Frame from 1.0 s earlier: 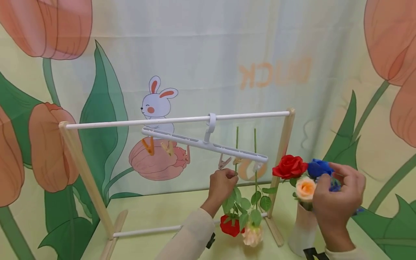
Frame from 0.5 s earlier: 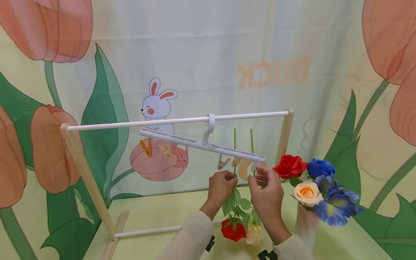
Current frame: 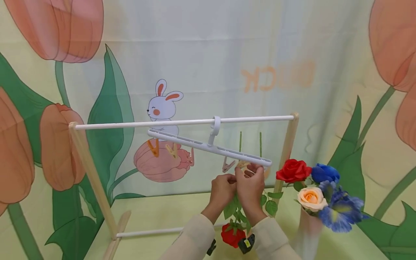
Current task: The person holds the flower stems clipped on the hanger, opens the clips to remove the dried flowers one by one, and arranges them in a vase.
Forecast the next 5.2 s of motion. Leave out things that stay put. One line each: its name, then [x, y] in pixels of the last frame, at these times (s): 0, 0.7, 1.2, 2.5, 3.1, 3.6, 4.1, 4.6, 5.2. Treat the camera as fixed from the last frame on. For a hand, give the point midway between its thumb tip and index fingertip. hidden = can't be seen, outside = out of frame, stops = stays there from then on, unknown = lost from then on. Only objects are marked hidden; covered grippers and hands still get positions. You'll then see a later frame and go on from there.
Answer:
red rose with leafy stem: [236, 204] [235, 206] [235, 206] [231, 207] [221, 213] [208, 215] [200, 215] [195, 207] [191, 202]
left hand: [237, 177] [237, 176] [237, 176] [233, 179] [228, 187] [218, 196] [212, 199] [209, 196] [213, 194]
right hand: [242, 163] [241, 159] [241, 160] [243, 160] [242, 159] [243, 158] [245, 159] [250, 168] [225, 189]

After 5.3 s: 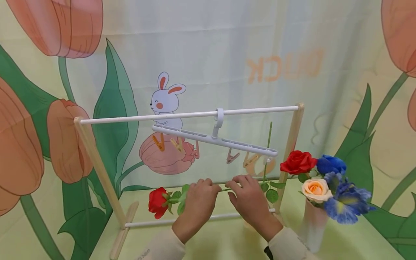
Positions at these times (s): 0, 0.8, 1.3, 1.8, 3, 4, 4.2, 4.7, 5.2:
red rose with leafy stem: [195, 194] [199, 190] [215, 168] [266, 145] [348, 136] [305, 158] stops
peach rose with leafy stem: [265, 184] [265, 184] [265, 184] [265, 184] [263, 199] [263, 201] [263, 201] [262, 201] [257, 205]
left hand: [217, 186] [222, 184] [232, 186] [237, 187] [267, 185] [268, 186] [268, 186] [267, 184] [260, 183]
right hand: [227, 184] [229, 185] [239, 177] [267, 174] [327, 169] [315, 160] [305, 158] [284, 164] [265, 160]

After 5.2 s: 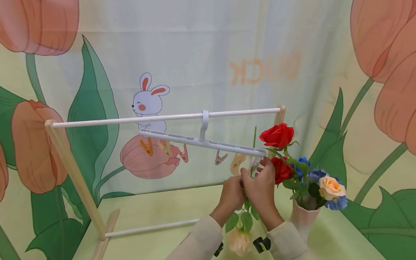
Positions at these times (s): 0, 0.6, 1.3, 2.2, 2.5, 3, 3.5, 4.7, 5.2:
peach rose with leafy stem: [246, 203] [246, 202] [249, 203] [243, 207] [233, 208] [211, 210] [194, 204] [197, 192] [237, 157]
white clip: [256, 165] [258, 161] [256, 160] [257, 160] [258, 159] [256, 156] [251, 146] stops
left hand: [246, 182] [248, 179] [248, 178] [245, 185] [237, 189] [224, 193] [214, 196] [218, 192] [233, 196]
right hand: [250, 160] [254, 154] [252, 153] [252, 154] [252, 154] [253, 159] [231, 182] [228, 194] [252, 181]

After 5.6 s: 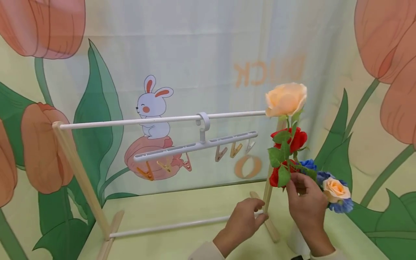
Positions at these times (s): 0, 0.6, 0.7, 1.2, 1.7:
peach rose with leafy stem: [287, 148] [331, 138] [333, 139] [334, 144] [335, 144]
left hand: [262, 204] [291, 211] [294, 209] [302, 206] [304, 203]
right hand: [284, 173] [312, 164] [314, 164] [316, 170] [315, 172]

